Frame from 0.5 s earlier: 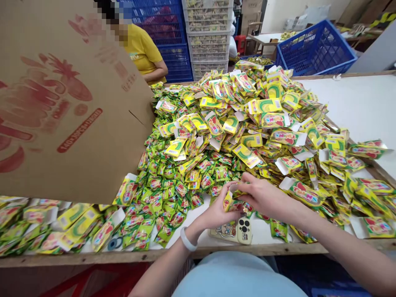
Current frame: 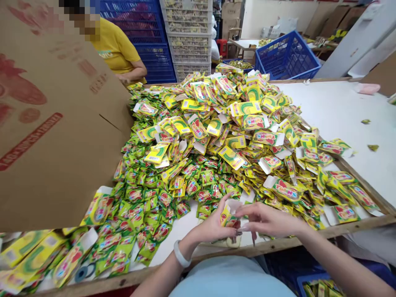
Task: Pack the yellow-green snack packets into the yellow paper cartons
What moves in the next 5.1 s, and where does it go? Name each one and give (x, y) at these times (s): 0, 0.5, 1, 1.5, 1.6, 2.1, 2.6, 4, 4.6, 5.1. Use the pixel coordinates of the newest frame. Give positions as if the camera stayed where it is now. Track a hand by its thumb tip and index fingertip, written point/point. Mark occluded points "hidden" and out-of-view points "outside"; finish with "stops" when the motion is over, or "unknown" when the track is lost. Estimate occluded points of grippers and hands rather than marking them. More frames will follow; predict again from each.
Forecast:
yellow paper carton: (229, 214) (350, 150) (350, 150) (350, 150) (350, 150) (350, 150) (350, 150) (350, 150) (350, 150) hidden
bunch of yellow snack packets: hidden hidden (260, 175) (234, 198) (229, 194) (271, 202) (276, 187) (247, 216) hidden hidden
yellow paper carton: (231, 158) (231, 158) (231, 158) (231, 158) (231, 158) (237, 159) (241, 195) (240, 221) (242, 230) hidden
left hand: (242, 237)/(232, 193) (233, 190)/(235, 183) (233, 188)/(238, 184) unknown
right hand: (237, 223)/(234, 233) (270, 172)/(272, 167) (269, 170)/(263, 177) (233, 186)/(237, 190) (234, 185)/(237, 190) (264, 204)/(263, 202) (274, 196)/(273, 190) (251, 213)/(244, 216) (256, 237)/(249, 244) unknown

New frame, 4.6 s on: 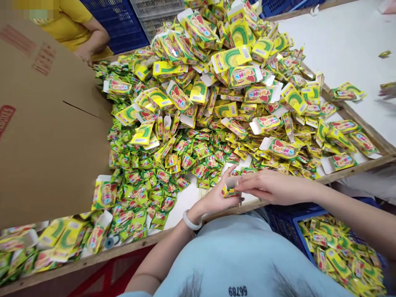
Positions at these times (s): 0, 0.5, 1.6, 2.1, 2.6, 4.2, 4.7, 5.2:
bunch of yellow snack packets: hidden hidden (239, 165) (257, 167) (253, 157) (257, 189) hidden hidden
yellow paper carton: (235, 128) (235, 128) (235, 128) (232, 127) (209, 159) (245, 192) (252, 194) (302, 155)
left hand: (240, 201)/(235, 164) (239, 175)/(245, 157) (244, 172)/(241, 167) (238, 127)/(225, 124) (218, 159)/(220, 157) (248, 209)/(251, 175) (254, 212)/(253, 175) (265, 196)/(265, 169)

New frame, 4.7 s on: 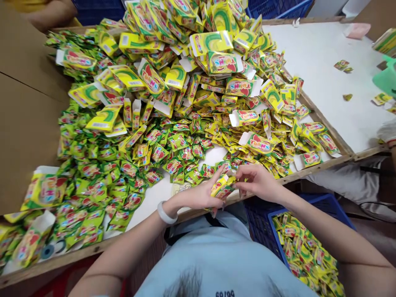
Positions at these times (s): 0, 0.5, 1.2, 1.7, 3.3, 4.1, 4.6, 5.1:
yellow paper carton: (223, 186) (275, 146) hidden hidden hidden hidden hidden hidden
yellow paper carton: (259, 144) (259, 144) (256, 144) hidden hidden (228, 182) (254, 184) outside
bunch of yellow snack packets: hidden hidden hidden (249, 175) (238, 161) (238, 173) hidden hidden
left hand: (226, 205)/(229, 169) (240, 189)/(241, 162) (227, 162)/(222, 158) (223, 165)/(214, 161) unknown
right hand: (233, 185)/(241, 185) (285, 151)/(283, 152) (261, 153)/(257, 156) (251, 180)/(252, 174) (236, 170)/(235, 167) (242, 180)/(234, 176) (256, 192)/(250, 193) (251, 155)/(248, 153)

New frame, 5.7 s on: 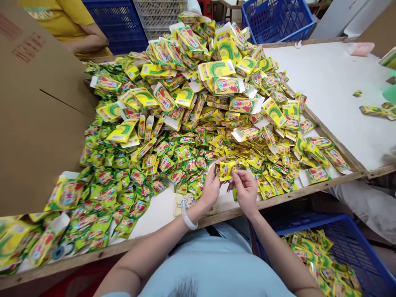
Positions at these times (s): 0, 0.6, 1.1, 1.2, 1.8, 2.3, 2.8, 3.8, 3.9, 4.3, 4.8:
bunch of yellow snack packets: (228, 170) (259, 168) (246, 170) (236, 171) (230, 169) (234, 187) hidden hidden hidden hidden hidden
yellow paper carton: (246, 134) (246, 134) (236, 154) (223, 158) (213, 184) (225, 193) (328, 122) hidden hidden hidden hidden
bunch of yellow snack packets: hidden hidden hidden hidden hidden hidden hidden (231, 148) (222, 149) (206, 150) (211, 162)
left hand: (224, 169)/(227, 162) (240, 151)/(240, 146) (224, 152)/(227, 155) (227, 160)/(227, 154) (235, 202)/(232, 185) (236, 217)/(244, 181) (233, 142)/(238, 136) (226, 151)/(226, 146) (220, 154)/(216, 144) (206, 157)/(206, 151) (173, 127)/(165, 115)
right hand: (233, 174)/(231, 175) (259, 170)/(257, 170) (242, 172)/(237, 170) (231, 177)/(227, 175) (232, 173)/(229, 171) (244, 195)/(236, 198) (338, 131)/(347, 124) (240, 153)/(243, 153) (226, 152)/(231, 154) (211, 160)/(219, 159) (208, 168)/(204, 167)

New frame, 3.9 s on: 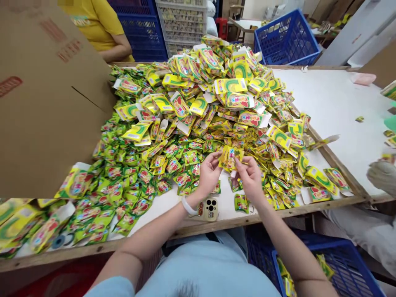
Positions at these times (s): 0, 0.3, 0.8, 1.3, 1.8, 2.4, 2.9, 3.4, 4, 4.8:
bunch of yellow snack packets: (231, 158) (216, 157) (218, 169) (225, 171) (218, 154) (198, 184) hidden hidden hidden hidden
yellow paper carton: hidden hidden hidden (174, 115) (182, 148) (194, 194) (207, 194) hidden hidden hidden
bunch of green snack packets: hidden hidden hidden hidden hidden hidden hidden hidden (192, 169) (211, 172)
yellow paper carton: hidden hidden hidden hidden hidden (146, 145) (146, 145) (146, 145) (146, 145) (150, 138)
left hand: (229, 163)/(225, 153) (216, 163)/(216, 158) (187, 133)/(182, 122) (180, 115)/(167, 110) unknown
right hand: (236, 160)/(240, 163) (221, 167)/(227, 167) (216, 174)/(211, 174) (221, 171)/(218, 169) (215, 157)/(215, 156) (200, 188)/(196, 192) (220, 198)/(218, 203) (219, 190)/(215, 182) (190, 179)/(197, 177) (210, 177)/(214, 179)

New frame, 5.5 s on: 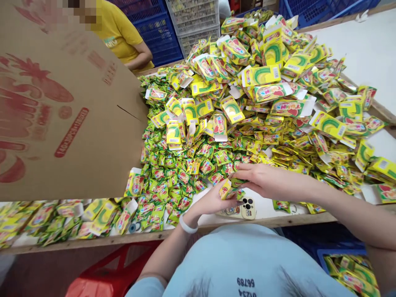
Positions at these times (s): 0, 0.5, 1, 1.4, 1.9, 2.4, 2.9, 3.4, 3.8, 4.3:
yellow paper carton: (227, 190) (244, 196) (356, 149) hidden hidden hidden hidden hidden hidden hidden
bunch of yellow snack packets: hidden hidden hidden hidden (224, 184) (226, 181) (251, 172) (271, 162) (290, 153) (254, 164)
yellow paper carton: (220, 126) (220, 126) (220, 126) (220, 126) (220, 126) (220, 126) (220, 126) (222, 120) (240, 152) (247, 169)
left hand: (244, 206)/(235, 197) (256, 218)/(253, 197) (206, 164)/(202, 151) (200, 175)/(198, 163) (216, 183)/(215, 180) (223, 183)/(225, 178) (245, 169)/(248, 156) (221, 124)/(225, 123) (249, 160)/(245, 149) (259, 188)/(254, 154)
right hand: (244, 183)/(236, 186) (257, 204)/(249, 205) (341, 149)/(344, 143) (266, 164)/(264, 163) (226, 183)/(231, 184) (229, 179)/(228, 174) (250, 181)/(247, 176) unknown

